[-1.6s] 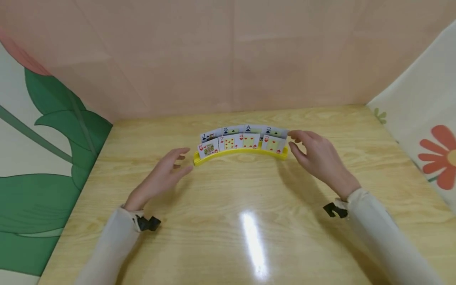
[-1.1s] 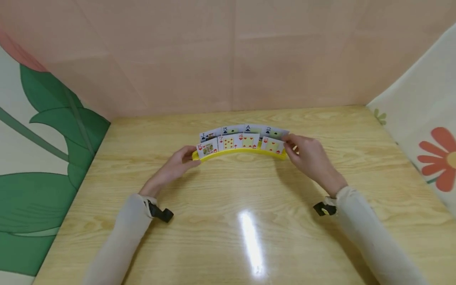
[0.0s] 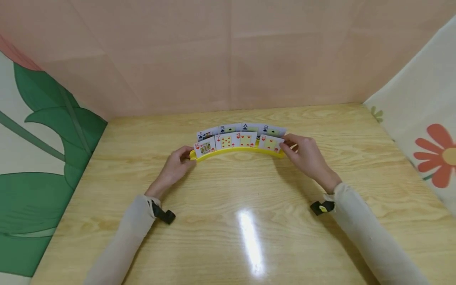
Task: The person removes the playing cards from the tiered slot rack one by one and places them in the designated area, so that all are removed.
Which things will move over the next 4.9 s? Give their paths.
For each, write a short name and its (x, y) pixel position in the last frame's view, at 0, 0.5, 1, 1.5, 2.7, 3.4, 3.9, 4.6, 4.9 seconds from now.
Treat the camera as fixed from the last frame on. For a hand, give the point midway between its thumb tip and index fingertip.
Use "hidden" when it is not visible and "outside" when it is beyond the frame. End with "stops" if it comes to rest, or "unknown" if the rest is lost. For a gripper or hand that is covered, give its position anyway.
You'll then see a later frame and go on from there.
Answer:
two of hearts playing card: (270, 144) (279, 148) (300, 151) (302, 142) (294, 142) stops
right hand: (289, 143) (298, 146) (315, 143) (319, 135) (308, 136) (307, 138) (309, 137) (305, 124) (303, 118)

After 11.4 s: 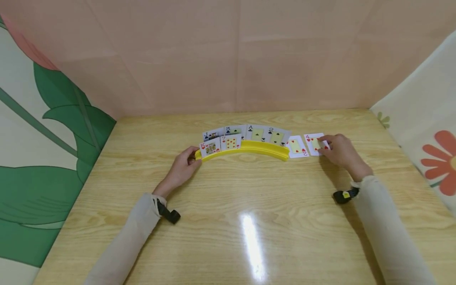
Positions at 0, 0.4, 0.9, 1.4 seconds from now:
right hand: (327, 144) (327, 146) (329, 142) (325, 135)

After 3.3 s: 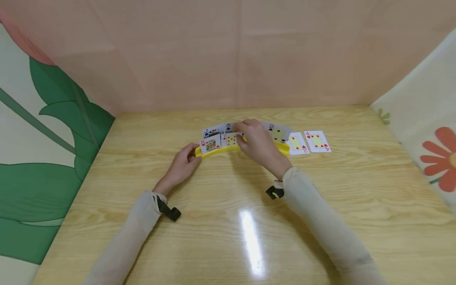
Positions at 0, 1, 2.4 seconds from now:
seven of diamonds playing card: (231, 140) (231, 141) (242, 142)
right hand: (243, 134) (245, 139) (257, 143)

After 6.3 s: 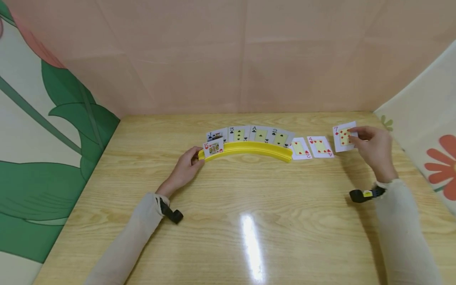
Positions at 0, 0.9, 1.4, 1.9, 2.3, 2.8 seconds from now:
seven of diamonds playing card: (345, 137) (345, 147) stops
right hand: (360, 133) (354, 147) (354, 148) (354, 146) (353, 138) (354, 130)

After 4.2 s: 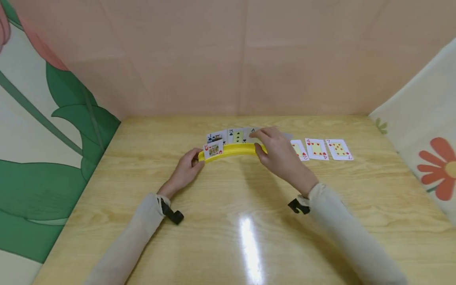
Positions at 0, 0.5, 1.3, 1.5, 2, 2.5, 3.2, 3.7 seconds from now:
queen of hearts playing card: (214, 150) (214, 150) (213, 152) (213, 151) (213, 151) (219, 150) (241, 155) (263, 154)
right hand: (261, 141) (236, 143) (227, 149) (227, 152) (228, 150) (231, 147) (248, 148) (272, 145)

